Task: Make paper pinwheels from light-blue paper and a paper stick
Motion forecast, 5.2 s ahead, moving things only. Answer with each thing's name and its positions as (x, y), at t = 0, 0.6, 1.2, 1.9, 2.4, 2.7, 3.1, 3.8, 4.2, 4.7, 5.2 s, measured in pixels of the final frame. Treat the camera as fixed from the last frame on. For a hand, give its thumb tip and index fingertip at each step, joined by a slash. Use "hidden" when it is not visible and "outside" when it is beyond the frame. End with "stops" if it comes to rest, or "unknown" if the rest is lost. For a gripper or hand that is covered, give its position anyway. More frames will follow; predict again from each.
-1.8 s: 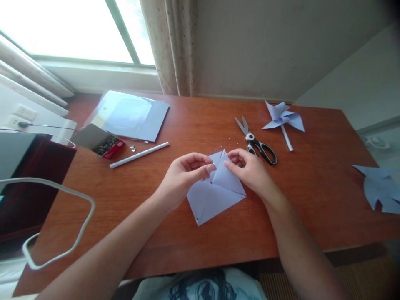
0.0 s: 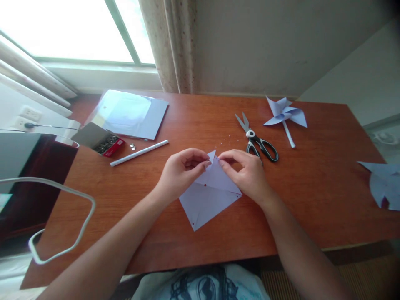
light-blue paper square with diagonal cuts: (207, 187) (206, 195) stops
left hand: (215, 164)/(210, 161) (214, 165)/(213, 162) (215, 167)/(215, 165) (214, 167)/(216, 166) (213, 167)/(215, 165) (212, 167)/(215, 165) (212, 167)/(216, 166) (216, 169)/(218, 167) (213, 168)/(214, 165) (213, 170)/(214, 171) (210, 169)/(212, 172)
right hand: (221, 161)/(218, 163) (217, 167)/(214, 169) stops

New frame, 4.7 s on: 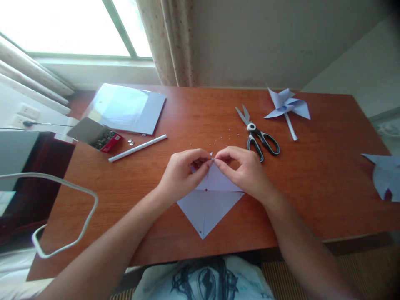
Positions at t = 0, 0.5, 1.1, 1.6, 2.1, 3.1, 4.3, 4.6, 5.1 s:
light-blue paper square with diagonal cuts: (207, 192) (207, 192) (206, 176) (205, 168) (204, 170) (206, 175) (209, 182) stops
small silver thumbtack: (211, 155) (209, 155) (193, 144) (184, 137) (186, 139) hidden hidden hidden hidden
left hand: (212, 164)/(213, 165) (209, 164)/(211, 166) (195, 147)/(194, 151) (187, 141)/(186, 145) (188, 142)/(188, 145) (202, 160)/(207, 157) (207, 161)/(211, 162) (209, 163)/(213, 164) (209, 167)/(216, 165)
right hand: (216, 162)/(215, 165) (216, 161)/(215, 165) (237, 144)/(234, 149) (232, 157)/(236, 144) (232, 156)/(236, 154) (225, 163)/(222, 151) (219, 161)/(216, 165) stops

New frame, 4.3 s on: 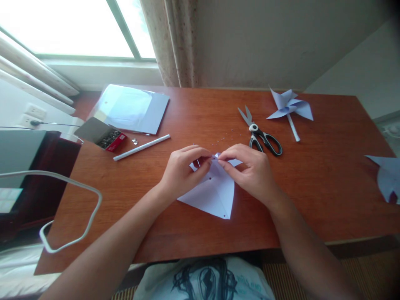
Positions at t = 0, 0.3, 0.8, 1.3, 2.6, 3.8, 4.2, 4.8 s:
light-blue paper square with diagonal cuts: (211, 181) (211, 181) (213, 181) (209, 180) (202, 168) (212, 171) (213, 173) (215, 174)
left hand: (210, 161)/(213, 162) (211, 163)/(215, 164) (211, 167)/(219, 164) (207, 159)/(210, 162) (198, 153)/(203, 150) (202, 156)/(203, 158) (208, 160)/(209, 161) (210, 162)/(213, 160)
right hand: (221, 161)/(219, 165) (222, 161)/(219, 164) (222, 160)/(220, 162) (225, 156)/(222, 156) (204, 180)/(205, 152) (230, 152)/(222, 145) (217, 160)/(212, 158) (220, 160)/(213, 158)

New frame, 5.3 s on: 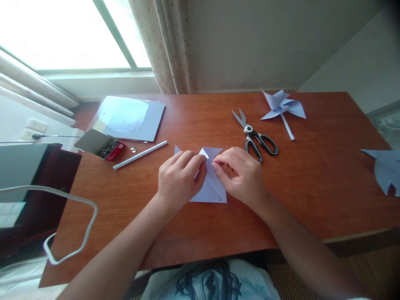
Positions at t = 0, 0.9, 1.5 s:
light-blue paper square with diagonal cuts: (209, 177) (212, 178) (217, 182)
left hand: (203, 163)/(205, 162) (207, 167)/(212, 162) (211, 174)/(215, 171)

